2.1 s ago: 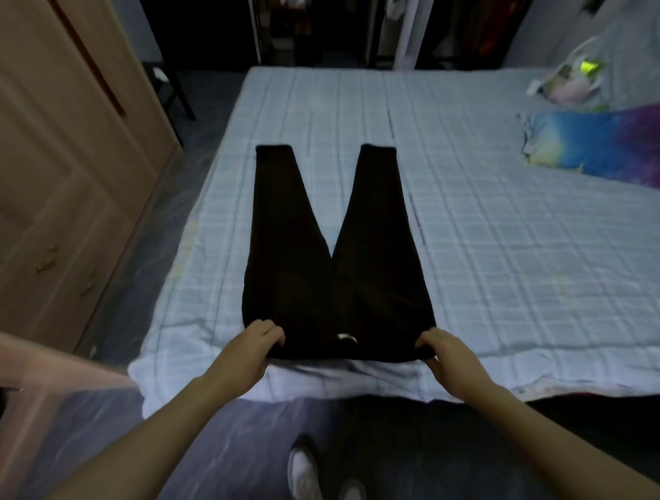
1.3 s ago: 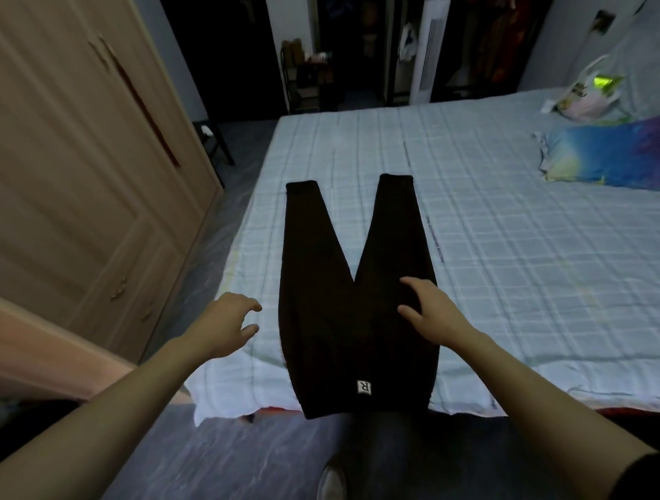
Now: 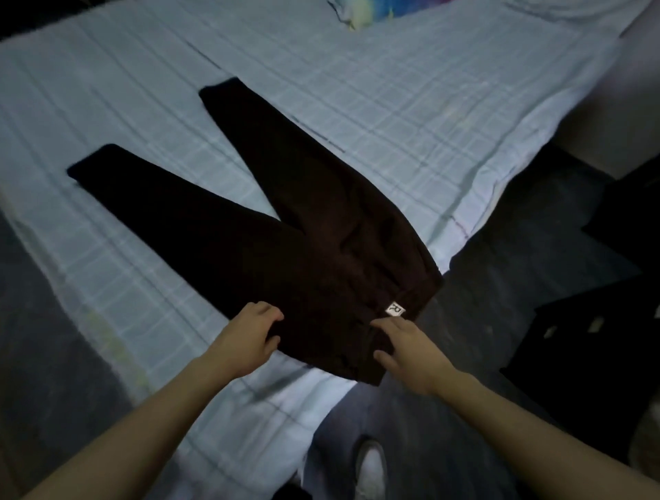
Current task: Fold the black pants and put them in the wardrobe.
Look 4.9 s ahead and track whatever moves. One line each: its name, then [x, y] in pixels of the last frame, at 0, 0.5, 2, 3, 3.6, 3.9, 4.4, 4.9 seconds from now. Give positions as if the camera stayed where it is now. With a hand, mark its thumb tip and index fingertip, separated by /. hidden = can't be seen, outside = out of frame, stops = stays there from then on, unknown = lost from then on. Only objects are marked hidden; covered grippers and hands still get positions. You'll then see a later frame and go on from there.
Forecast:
black pants: [284, 235] [284, 235] [301, 208] [291, 219] [291, 219] [291, 219] [291, 219] [284, 214]
left hand: [280, 334]/[285, 312] [265, 354]/[288, 327] [372, 191]/[379, 185] [358, 190]/[342, 175] [273, 166]/[253, 157] [252, 158]/[233, 152] [222, 156]/[203, 154] [214, 146]/[190, 143]
right hand: [376, 351]/[373, 318] [352, 391]/[348, 344] [441, 238]/[439, 237] [388, 203]/[387, 185] [306, 157]/[300, 141] [278, 159]/[270, 144] [242, 161]/[228, 153] [231, 133]/[224, 132]

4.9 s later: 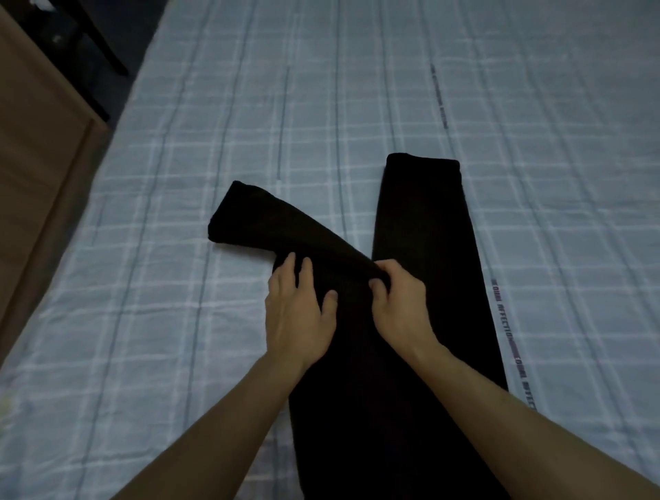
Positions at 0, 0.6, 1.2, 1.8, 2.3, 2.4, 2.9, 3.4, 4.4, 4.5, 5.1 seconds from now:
black pants: [371, 366] [406, 353] [397, 337] [383, 362] [383, 362] [383, 362] [383, 362] [402, 373] [428, 425] stops
left hand: [331, 285]/[305, 252] [467, 259]/[456, 231] [430, 210]/[424, 170] [421, 262]/[416, 230] [420, 306]/[407, 266] [419, 335]/[404, 292] [439, 403]/[432, 354] [451, 422]/[444, 368] outside/[431, 464] outside/[432, 481] outside
right hand: [374, 278]/[364, 272] [467, 285]/[478, 267] [453, 197]/[447, 194] [425, 276]/[429, 246] [431, 314]/[436, 278] [455, 344]/[459, 310] [469, 463]/[477, 425] [524, 482]/[535, 452] outside/[472, 482] outside outside

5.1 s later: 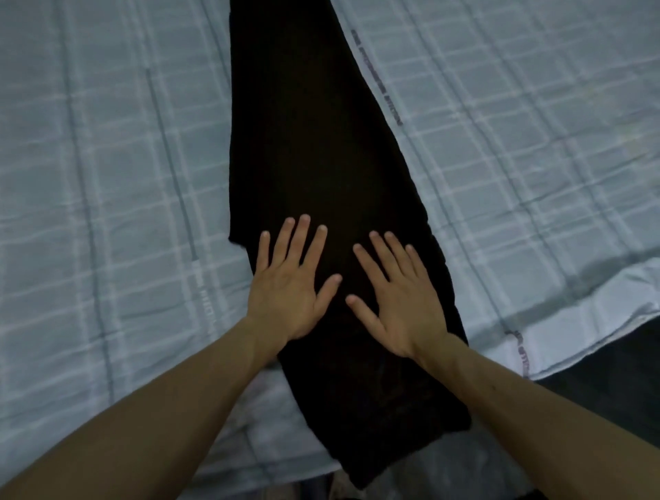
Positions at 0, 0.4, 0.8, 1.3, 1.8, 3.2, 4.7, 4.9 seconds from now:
black pants: [325, 180] [325, 180] [325, 180] [325, 180] [331, 177] [326, 150] [322, 186] [315, 185]
left hand: [335, 275]/[318, 231] [353, 344]/[353, 290] [386, 497]/[376, 367] [348, 487]/[391, 420] [377, 397]/[371, 361] outside [264, 115]/[238, 77] [263, 102]/[219, 71]
right hand: [350, 292]/[361, 247] [390, 351]/[385, 301] [414, 457]/[417, 365] [421, 462]/[415, 363] [450, 419]/[456, 352] [343, 11]/outside [361, 90]/[374, 85] [354, 71]/[371, 40]

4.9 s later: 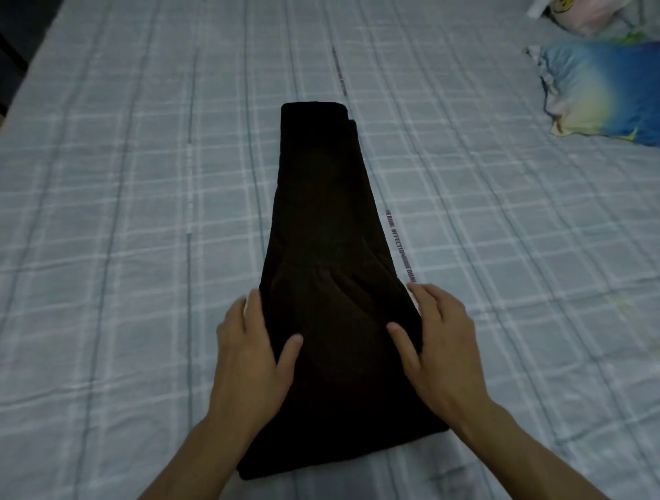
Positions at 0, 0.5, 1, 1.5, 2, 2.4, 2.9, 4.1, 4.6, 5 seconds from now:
black pants: [335, 309] [335, 309] [335, 309] [335, 309] [326, 286] [328, 272] [336, 288] [340, 346] stops
left hand: [295, 331]/[257, 289] [322, 314]/[311, 271] [323, 291]/[317, 255] [310, 208]/[294, 181] [302, 162]/[282, 151] [305, 152]/[295, 121] [313, 182]/[303, 138] [334, 361]/[326, 312] [333, 304]/[321, 261] [339, 295]/[326, 256]
right hand: [391, 319]/[410, 282] [343, 326]/[356, 281] [333, 294]/[338, 262] [345, 198]/[362, 180] [339, 160]/[353, 159] [346, 139]/[356, 122] [375, 192]/[377, 159] [347, 360]/[353, 310] [351, 314]/[361, 266] [350, 308]/[360, 260]

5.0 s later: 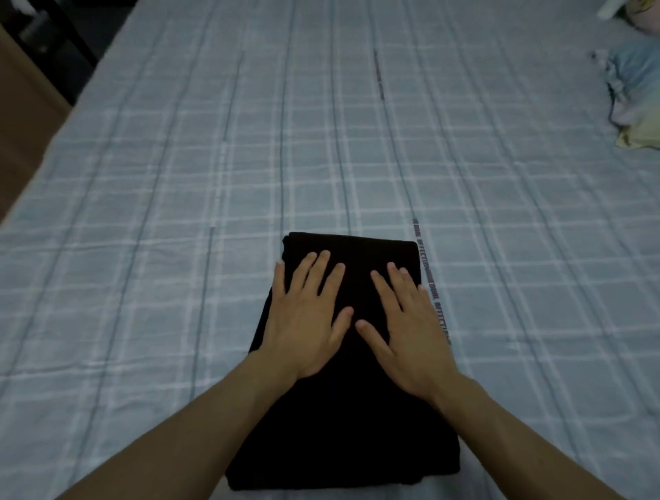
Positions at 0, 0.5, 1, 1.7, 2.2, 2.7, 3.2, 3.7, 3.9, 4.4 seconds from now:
black pants: [349, 356] [348, 341] [347, 346] [361, 99] [302, 390] [304, 403] [304, 403] [306, 402] [309, 401] [303, 442]
left hand: [348, 304]/[340, 261] [343, 270]/[344, 240] [337, 287]/[341, 261] [294, 26]/outside outside [294, 354]/[287, 298] [296, 366]/[274, 307] [296, 393]/[254, 317] [307, 402]/[259, 315] [291, 418]/[239, 325]
right hand: [359, 318]/[376, 269] [379, 282]/[361, 237] [377, 293]/[368, 259] [456, 136]/[458, 31] outside [301, 371]/[314, 312] [313, 373]/[324, 317] [312, 398]/[333, 327] [307, 415]/[334, 326] [289, 441]/[314, 332]

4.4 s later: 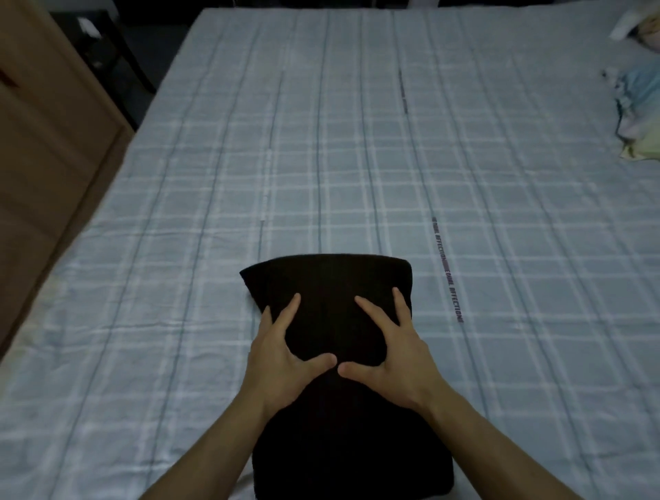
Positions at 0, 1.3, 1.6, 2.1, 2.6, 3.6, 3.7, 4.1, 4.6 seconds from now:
black pants: [345, 379] hidden hidden hidden hidden hidden hidden hidden outside

